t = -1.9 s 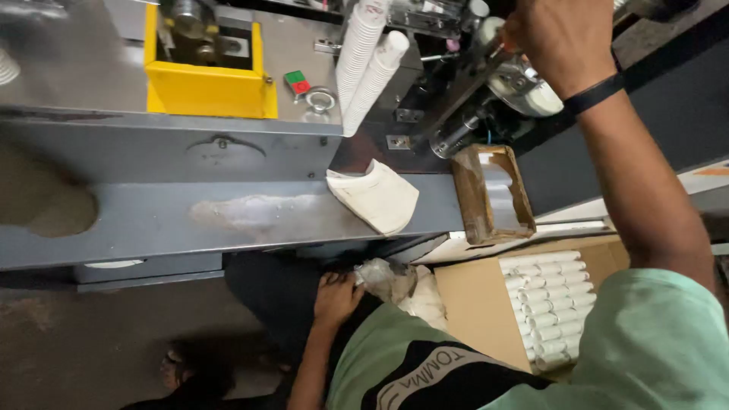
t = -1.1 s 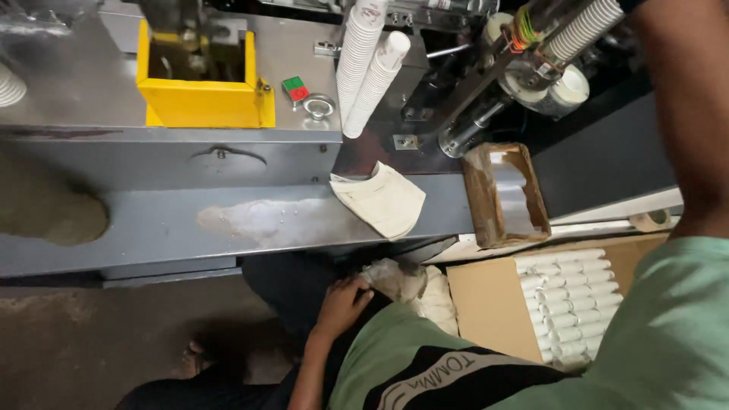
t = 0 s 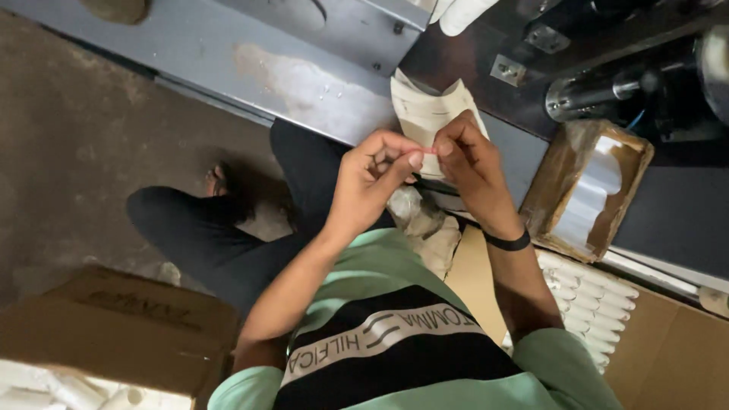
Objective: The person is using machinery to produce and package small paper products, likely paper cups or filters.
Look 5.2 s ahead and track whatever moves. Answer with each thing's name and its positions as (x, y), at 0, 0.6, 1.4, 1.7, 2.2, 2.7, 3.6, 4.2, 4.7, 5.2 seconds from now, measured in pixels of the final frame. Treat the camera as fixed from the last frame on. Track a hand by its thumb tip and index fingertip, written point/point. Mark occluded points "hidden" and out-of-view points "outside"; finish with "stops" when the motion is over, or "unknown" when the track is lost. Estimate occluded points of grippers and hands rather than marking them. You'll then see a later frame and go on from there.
stack of white paper cup blanks: (433, 116) (433, 116) (433, 116) (436, 126) (440, 128) (449, 145) (405, 234) (390, 193) (398, 199) (400, 212)
thin red rubber band: (428, 150) (406, 185) hidden hidden hidden hidden (381, 212) (365, 179) (373, 187) (381, 196)
left hand: (414, 160)/(417, 155) (400, 188)/(398, 187) (429, 200)/(409, 150) (442, 176)/(406, 132) (430, 174)/(405, 130) (380, 147)/(375, 95) (379, 239)/(380, 144) (394, 212)/(342, 138) (393, 204)/(339, 130) (397, 238)/(382, 127)
right hand: (439, 143)/(440, 151) (410, 194)/(406, 178) (454, 140)/(452, 108) (427, 136)/(430, 80) (447, 183)/(430, 93) (458, 203)/(450, 107) (435, 280)/(395, 201) (403, 246)/(404, 164) (418, 257)/(411, 175) (420, 269)/(403, 194)

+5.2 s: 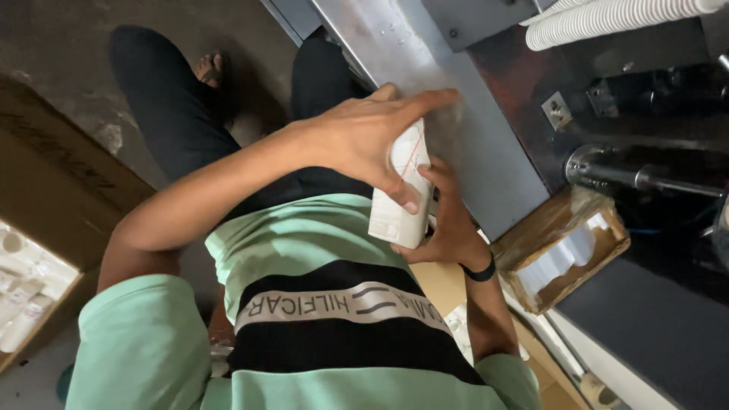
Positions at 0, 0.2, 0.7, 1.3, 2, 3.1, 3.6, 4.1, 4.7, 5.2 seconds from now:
stack of white paper cup blanks: (402, 188) (399, 184) (442, 142) (483, 138) (520, 133) (482, 147) (485, 145) (486, 144) (486, 143) (482, 140)
thin red rubber band: (410, 157) (411, 155) (438, 175) (473, 161) (462, 161) (469, 129) (472, 130) (473, 128) (477, 127) (464, 134)
left hand: (402, 207)/(449, 90) (411, 208)/(453, 88) (437, 208)/(443, 96) (430, 204)/(425, 189) (443, 165)/(446, 147) (485, 85)/(497, 76) (479, 84)/(495, 68) (485, 89)/(499, 84) (490, 86)/(498, 86) (502, 112)/(503, 88)
right hand: (396, 249)/(424, 170) (393, 242)/(424, 164) (404, 207)/(470, 134) (432, 188)/(525, 124) (458, 163)/(565, 120) (524, 168)/(529, 149) (527, 161)/(541, 143) (530, 160)/(538, 144) (441, 170)/(519, 113) (442, 172)/(510, 115)

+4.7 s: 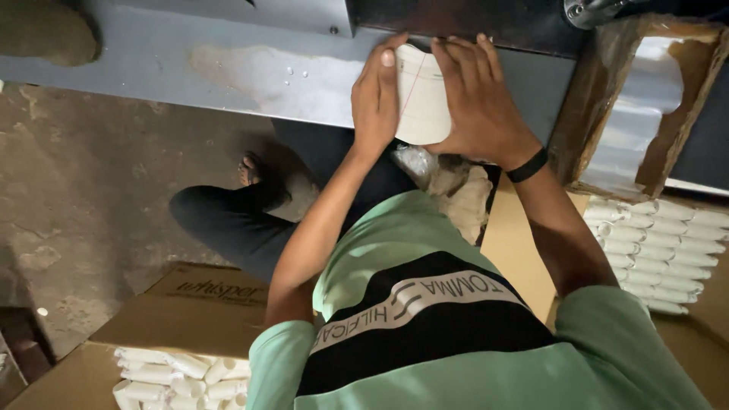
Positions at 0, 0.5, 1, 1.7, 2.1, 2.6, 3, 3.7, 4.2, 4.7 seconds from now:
stack of white paper cup blanks: (433, 95) (428, 94) (429, 92) (424, 90) (428, 91) (450, 91) (451, 91) (436, 75) stops
thin red rubber band: (411, 90) (407, 105) (399, 102) (396, 99) (403, 75) hidden hidden (426, 78) (426, 76) hidden
left hand: (384, 55)/(400, 37) (416, 63)/(403, 37) (408, 50)/(407, 39) (409, 58)/(404, 46) (431, 84)/(427, 31) (420, 148)/(452, 38) (406, 137)/(450, 45) (431, 140)/(387, 42) (427, 140)/(395, 42) (429, 139)/(430, 30)
right hand: (418, 145)/(437, 43) (423, 144)/(434, 49) (425, 141)/(439, 41) (417, 134)/(433, 45) (431, 148)/(465, 31) (450, 140)/(508, 37) (451, 142)/(505, 39) (426, 144)/(458, 47) (440, 132)/(455, 6) (560, 76)/(559, 15)

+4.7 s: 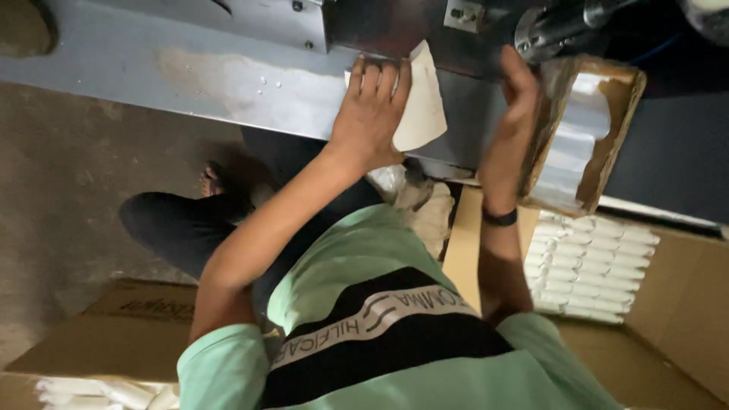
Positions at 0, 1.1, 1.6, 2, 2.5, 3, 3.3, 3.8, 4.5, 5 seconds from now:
stack of white paper cup blanks: (408, 100) (159, 116) (101, 240) outside hidden hidden hidden hidden hidden hidden
spray bottle with yellow and blue trigger: (25, 28) (25, 28) outside outside hidden hidden hidden hidden hidden hidden
left hand: (401, 158)/(404, 58) (68, 201)/(16, 82) outside outside unknown
right hand: (518, 106)/(515, 55) (182, 92)/(194, 66) (94, 227)/(99, 196) outside unknown

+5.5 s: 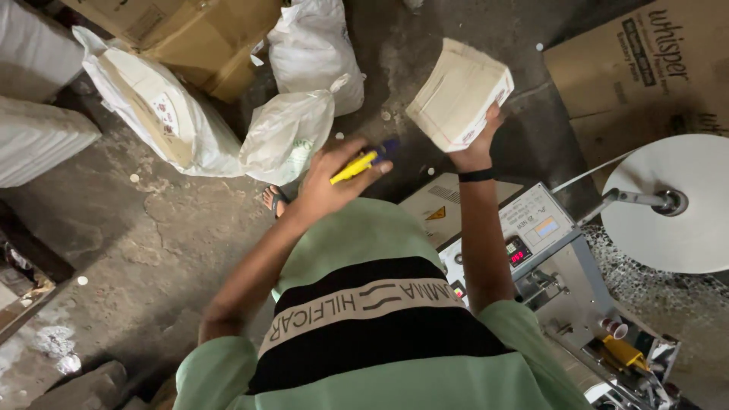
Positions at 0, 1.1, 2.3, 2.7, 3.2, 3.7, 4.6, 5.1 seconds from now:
stack of white paper cup blanks: (460, 96) (405, 107) (440, 110) (465, 99) (452, 104) (429, 197) (447, 310) (468, 307)
thin red rubber band: hidden (385, 145) (415, 145) (441, 136) (433, 135) (402, 218) (402, 308) (423, 304)
spray bottle with yellow and blue trigger: (355, 173) (255, 160) (332, 153) (359, 178) (356, 173) (265, 194) (282, 319) (295, 322)
left hand: (386, 167)/(370, 151) (287, 153)/(270, 148) (368, 139)/(349, 141) (394, 165)/(374, 162) (388, 169)/(375, 151) (284, 193)/(283, 163) (310, 341)/(312, 316) (324, 341)/(322, 317)
right hand: (498, 104)/(471, 79) (442, 125)/(413, 83) (487, 119)/(454, 86) (506, 114)/(471, 81) (497, 116)/(460, 91) (448, 199)/(426, 168) (433, 331)/(428, 287) (440, 332)/(435, 271)

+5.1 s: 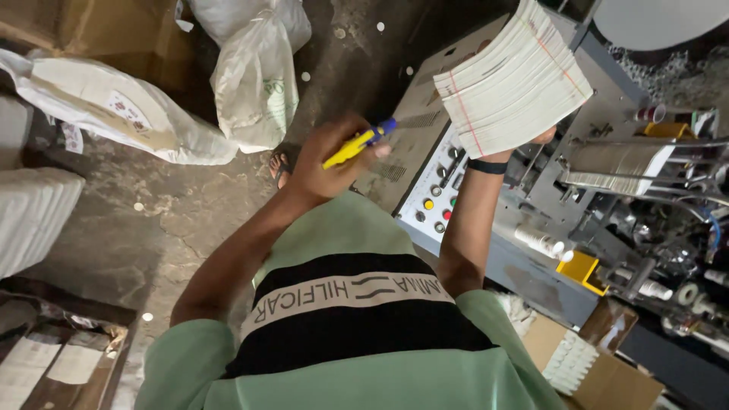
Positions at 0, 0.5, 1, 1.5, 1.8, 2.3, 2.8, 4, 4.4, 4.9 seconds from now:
stack of white paper cup blanks: (513, 85) (452, 94) (416, 92) (406, 88) (399, 89) (407, 89) (379, 88) (357, 129) (299, 139) (161, 124)
thin red rubber band: (465, 114) (418, 140) (389, 134) (378, 128) (381, 122) (385, 114) (355, 117) hidden hidden hidden
spray bottle with yellow and blue trigger: (349, 154) (348, 136) (295, 125) (259, 102) (266, 122) (243, 149) (256, 148) (177, 144) (55, 93) (7, 70)
left hand: (386, 153)/(372, 140) (395, 127)/(379, 116) (343, 108)/(332, 99) (303, 79)/(298, 84) (303, 117)/(294, 102) (285, 157)/(274, 144) (301, 153)/(289, 121) (173, 137)/(153, 139) (45, 81)/(50, 91) (49, 84)/(6, 83)
right hand: (495, 126)/(463, 76) (487, 129)/(459, 62) (445, 120)/(421, 75) (429, 125)/(414, 70) (424, 124)/(406, 75) (443, 115)/(412, 80) (417, 109)/(400, 86) (364, 131)/(356, 119) (314, 127)/(300, 120) (159, 106)/(161, 101)

